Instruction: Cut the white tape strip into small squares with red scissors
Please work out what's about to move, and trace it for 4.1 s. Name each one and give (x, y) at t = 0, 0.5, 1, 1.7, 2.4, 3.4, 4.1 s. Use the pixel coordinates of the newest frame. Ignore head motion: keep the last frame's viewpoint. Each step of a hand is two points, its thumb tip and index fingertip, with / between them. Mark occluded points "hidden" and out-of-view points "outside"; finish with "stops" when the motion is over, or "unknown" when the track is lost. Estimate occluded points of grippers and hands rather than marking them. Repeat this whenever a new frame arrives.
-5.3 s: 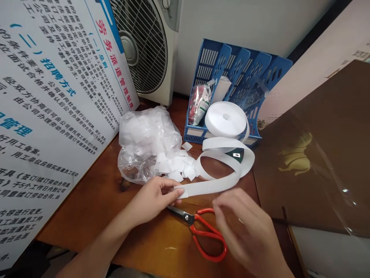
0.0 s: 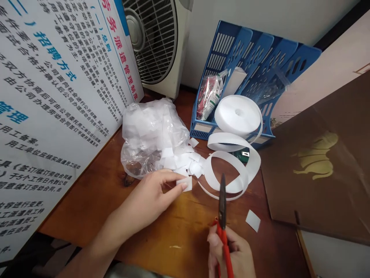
red-handled scissors: (222, 225) (231, 227) (239, 231) (247, 221) (257, 222) (258, 226) (263, 230)
long white tape strip: (230, 170) (230, 170) (230, 170) (234, 186) (237, 185) (237, 185) (240, 183)
white tape template square: (184, 184) (176, 163) (202, 205) (208, 226) (213, 214) (211, 208) (214, 206)
small white tape square: (186, 185) (182, 174) hidden hidden hidden hidden hidden
left hand: (188, 184)/(190, 185) (180, 162)/(180, 164) (201, 201)/(202, 203) (210, 218)/(206, 221) (216, 209)/(207, 212) (215, 204)/(214, 200) (216, 202)/(212, 193)
right hand: (206, 230)/(208, 248) (220, 236)/(213, 245) (229, 233)/(217, 242) (222, 213)/(230, 224) (226, 208)/(232, 220) (227, 207)/(234, 221) (230, 210)/(237, 222)

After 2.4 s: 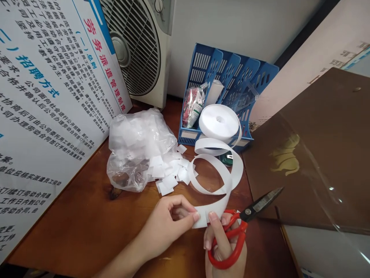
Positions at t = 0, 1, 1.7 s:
red-handled scissors: (240, 222) (241, 225) (245, 229)
white tape template square: (199, 219) (198, 213) (201, 211)
left hand: (202, 214)/(195, 218) (202, 209)/(201, 205) (202, 206)/(199, 198)

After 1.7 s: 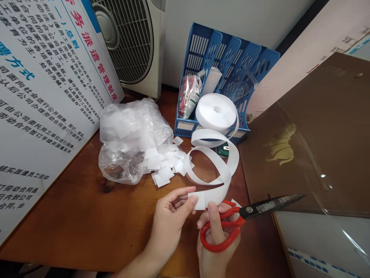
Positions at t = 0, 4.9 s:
long white tape strip: (221, 176) (209, 171)
white tape template square: (197, 201) (171, 196)
left hand: (198, 197)/(195, 189) (174, 191)/(176, 190)

